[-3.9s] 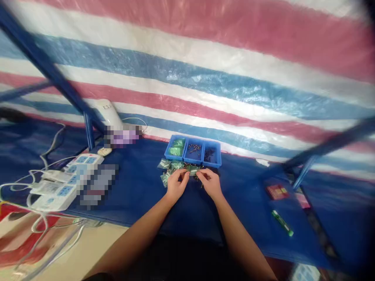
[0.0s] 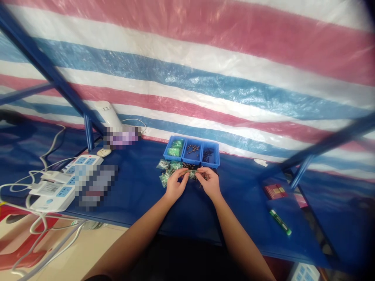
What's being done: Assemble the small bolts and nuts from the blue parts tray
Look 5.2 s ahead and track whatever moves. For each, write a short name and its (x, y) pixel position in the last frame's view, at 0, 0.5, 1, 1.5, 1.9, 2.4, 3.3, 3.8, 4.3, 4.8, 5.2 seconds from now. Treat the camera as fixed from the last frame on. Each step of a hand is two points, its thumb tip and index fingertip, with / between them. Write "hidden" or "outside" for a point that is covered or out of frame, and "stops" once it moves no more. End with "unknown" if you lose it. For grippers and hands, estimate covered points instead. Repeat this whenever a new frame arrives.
small clear bag of green parts: (192, 173) (191, 172) (192, 171) (190, 173) (188, 169) (179, 144) stops
small clear bag of green parts: hidden hidden hidden hidden hidden hidden (171, 176) (176, 168) (192, 171) stops
left hand: (188, 175)/(187, 169) (186, 175)/(186, 173) (185, 176)/(187, 171) (187, 176)/(184, 166) (186, 170)/(185, 167) (180, 143)/(176, 144) (174, 183)/(168, 172) (180, 174)/(175, 160) (196, 179)/(192, 165) (186, 174)/(186, 169) (186, 173)/(186, 172)
right hand: (198, 174)/(198, 171) (199, 173)/(197, 168) (201, 171)/(198, 170) (197, 174)/(197, 174) (201, 172)/(201, 165) (198, 173)/(196, 171) (195, 176)/(191, 174) (195, 176)/(191, 173) (199, 171)/(198, 169) stops

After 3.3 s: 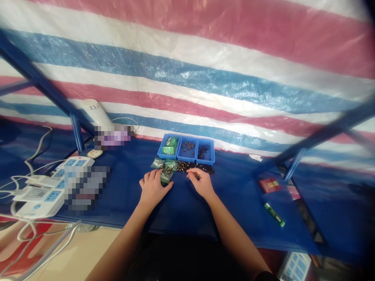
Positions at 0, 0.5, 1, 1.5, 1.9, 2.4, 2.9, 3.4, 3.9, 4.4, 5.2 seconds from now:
small clear bag of green parts: (167, 175) (171, 167) (188, 169) stops
left hand: (170, 182)/(163, 170) (175, 172)/(170, 159) (192, 177)/(187, 163) (182, 172)/(182, 167) (182, 171)/(182, 171) (182, 172)/(182, 169) (182, 172)/(182, 170) (183, 172)/(181, 166) (182, 172)/(179, 165) (182, 172)/(183, 172) (178, 173)/(180, 169)
right hand: (191, 174)/(187, 172) (191, 174)/(187, 171) (195, 169)/(194, 166) (195, 170)/(192, 169) (195, 169)/(193, 169) (196, 168)/(193, 168) (194, 170)/(195, 169) (194, 169)/(194, 169) (194, 170)/(193, 168) (196, 169)/(195, 167) (198, 167)/(193, 167)

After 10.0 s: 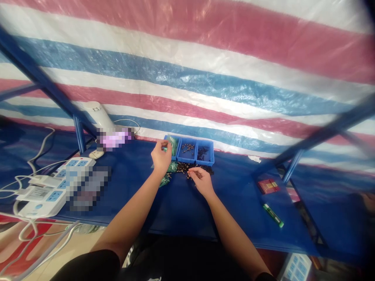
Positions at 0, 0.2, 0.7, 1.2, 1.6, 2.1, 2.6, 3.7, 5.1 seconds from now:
small clear bag of green parts: (165, 180) (165, 180) (165, 180) (165, 180) (165, 180) (163, 176) (185, 176) (184, 172) (184, 170)
left hand: (170, 145)/(168, 143) (174, 144)/(174, 142) (177, 147)/(179, 145) (162, 167)/(162, 166) (166, 185)/(162, 173) (166, 179)/(163, 171) (184, 174)/(186, 174) (181, 174)/(180, 173) (179, 174)/(182, 171)
right hand: (192, 172)/(189, 171) (192, 172)/(189, 171) (191, 174)/(188, 172) (188, 178)/(183, 177) (188, 178)/(183, 176) (189, 178)/(184, 175) (189, 175)/(187, 174) (193, 172)/(190, 170) (196, 169)/(192, 168)

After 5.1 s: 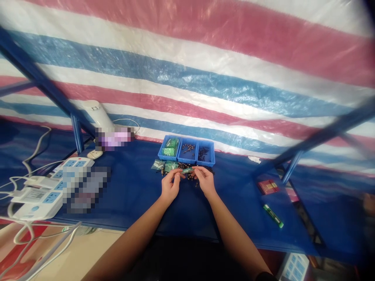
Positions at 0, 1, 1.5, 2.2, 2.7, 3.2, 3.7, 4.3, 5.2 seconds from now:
small clear bag of green parts: (187, 171) (186, 170) (187, 170) (187, 171) (186, 172) (186, 173) (187, 171) (186, 168) (170, 148)
left hand: (180, 175)/(182, 171) (182, 173)/(179, 167) (182, 173)/(181, 168) (182, 174)/(183, 171) (181, 175)/(181, 172) (180, 174)/(180, 171) (182, 174)/(183, 171) (181, 173)/(180, 171) (165, 153)/(166, 148)

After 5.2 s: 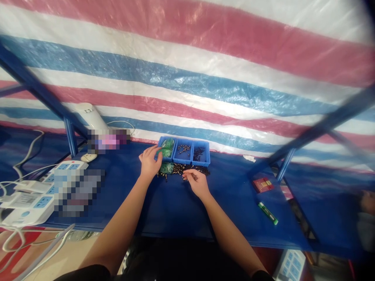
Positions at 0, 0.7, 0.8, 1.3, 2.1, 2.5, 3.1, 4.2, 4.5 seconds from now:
small clear bag of green parts: (168, 168) (170, 167) (168, 168) (184, 173) stops
left hand: (161, 155)/(162, 150) (169, 169)/(171, 166) (165, 166)/(169, 162) (180, 175)/(181, 172) (176, 175)/(179, 170) (177, 176)/(179, 173) (177, 175)/(177, 171) (177, 174)/(177, 171) (177, 174)/(175, 167)
right hand: (188, 174)/(184, 173) (188, 173)/(184, 173) (188, 173)/(184, 173) (189, 171)/(188, 171) (194, 171)/(189, 168) (190, 172)/(191, 166) (188, 173)/(188, 172) (189, 172)/(189, 170) (190, 171)/(190, 166)

